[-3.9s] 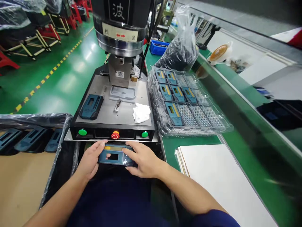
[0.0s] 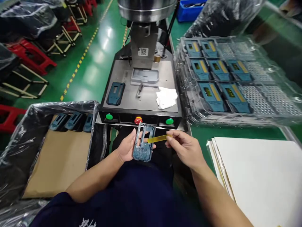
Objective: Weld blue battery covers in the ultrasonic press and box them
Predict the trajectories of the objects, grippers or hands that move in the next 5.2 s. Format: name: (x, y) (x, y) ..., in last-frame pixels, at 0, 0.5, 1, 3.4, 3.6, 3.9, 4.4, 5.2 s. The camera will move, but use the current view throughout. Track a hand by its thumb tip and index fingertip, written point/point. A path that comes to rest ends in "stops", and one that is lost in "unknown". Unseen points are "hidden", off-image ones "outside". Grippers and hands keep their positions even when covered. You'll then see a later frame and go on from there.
blue battery cover: (144, 143) (147, 144) (146, 143) (147, 76) stops
yellow plastic strip: (157, 139) (148, 136) (143, 138) (144, 78) (143, 77) (142, 77) (142, 77) hidden
left hand: (137, 129)/(150, 132) (140, 132)/(153, 133) (140, 133)/(151, 133) (109, 139)/(118, 134) (112, 138)/(120, 133) (116, 134)/(115, 126) (125, 128)/(120, 119) (130, 131)/(128, 125)
right hand: (170, 138)/(169, 134) (151, 147)/(148, 147) (142, 148)/(143, 147) (152, 78)/(151, 74) unknown

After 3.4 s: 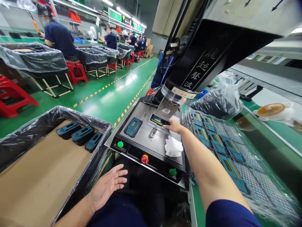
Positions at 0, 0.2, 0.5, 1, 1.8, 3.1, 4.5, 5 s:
blue battery cover: (159, 122) (160, 122) (160, 122) (160, 122) (160, 122) (158, 121) (138, 177) (133, 176)
left hand: (116, 167)/(123, 165) (118, 167)/(125, 165) (123, 165)/(122, 155) (132, 162)/(129, 150) (134, 166)/(133, 159) (118, 165)/(118, 159) (135, 174)/(133, 172) (132, 170)/(130, 169)

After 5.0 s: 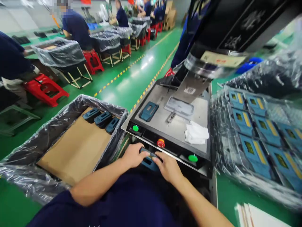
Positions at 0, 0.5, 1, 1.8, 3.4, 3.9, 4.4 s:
blue battery cover: (149, 158) (152, 161) (152, 165) (248, 149) outside stops
blue battery cover: (149, 111) (149, 111) (149, 111) (149, 111) hidden hidden (146, 127)
yellow plastic strip: hidden (150, 153) (152, 158) (256, 141) outside stops
left hand: (148, 153)/(146, 152) (153, 157)/(146, 141) (147, 147)/(148, 146) (155, 146)/(152, 144) unknown
right hand: (154, 157)/(152, 158) (158, 154)/(153, 154) (161, 155)/(156, 156) (257, 177)/(280, 163) unknown

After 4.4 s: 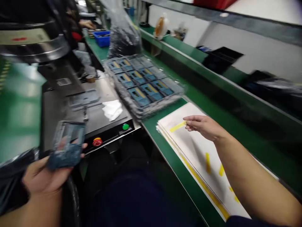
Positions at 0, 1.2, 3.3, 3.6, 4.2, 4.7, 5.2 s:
blue battery cover: (67, 145) (104, 154) (88, 96) (87, 98) (87, 96) stops
yellow plastic strip: (178, 127) (97, 148) (84, 100) stops
left hand: (55, 152)/(73, 141) (95, 157)/(101, 146) (68, 177)/(73, 166) (70, 175)/(76, 164) (70, 176)/(76, 166) (70, 168)/(67, 159) (82, 161)/(74, 152)
right hand: (186, 123)/(186, 120) (105, 159)/(96, 160) (90, 99)/(89, 96) (89, 98)/(86, 95) (86, 101)/(90, 102) (83, 120)/(85, 114) (115, 132)/(119, 133)

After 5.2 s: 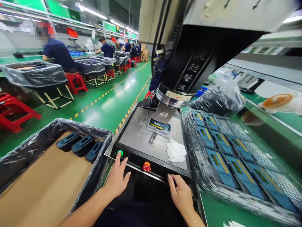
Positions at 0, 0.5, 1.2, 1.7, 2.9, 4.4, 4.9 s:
blue battery cover: (160, 125) (160, 125) (160, 125) (160, 125) (159, 125) (143, 200) (142, 195)
yellow plastic strip: (157, 127) (157, 127) hidden hidden (156, 125) (144, 191) (140, 185)
left hand: (128, 171)/(128, 157) (130, 169)/(129, 159) (137, 175)/(137, 168) (131, 178)/(132, 171) (121, 177)/(121, 170) (141, 186)/(138, 192) (146, 192)/(135, 168)
right hand: (168, 175)/(168, 179) (169, 177)/(172, 187) (172, 177)/(176, 190) (170, 143)/(171, 144) (160, 127)/(160, 130) (150, 193)/(149, 191) (150, 188)/(144, 185)

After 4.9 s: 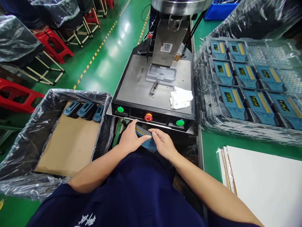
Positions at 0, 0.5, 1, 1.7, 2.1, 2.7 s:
blue battery cover: (146, 138) (145, 138) (268, 88) outside outside outside
yellow plastic strip: (143, 132) (143, 132) (209, 125) outside outside outside
left hand: (149, 136)/(137, 120) (140, 125)/(138, 123) (136, 122)/(136, 121) (138, 125)/(135, 122) (139, 126)/(138, 123) (150, 127)/(149, 125)
right hand: (152, 132)/(147, 131) (150, 153)/(149, 130) (258, 110)/(294, 89) outside outside outside

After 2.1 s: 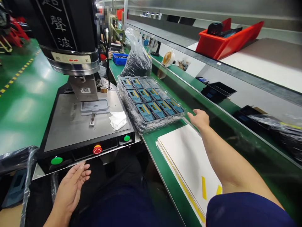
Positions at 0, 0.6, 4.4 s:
left hand: (86, 165)/(86, 162) (101, 158)/(100, 156) (18, 182)/(22, 180)
right hand: (189, 114)/(193, 111) (214, 195)/(217, 197) unknown

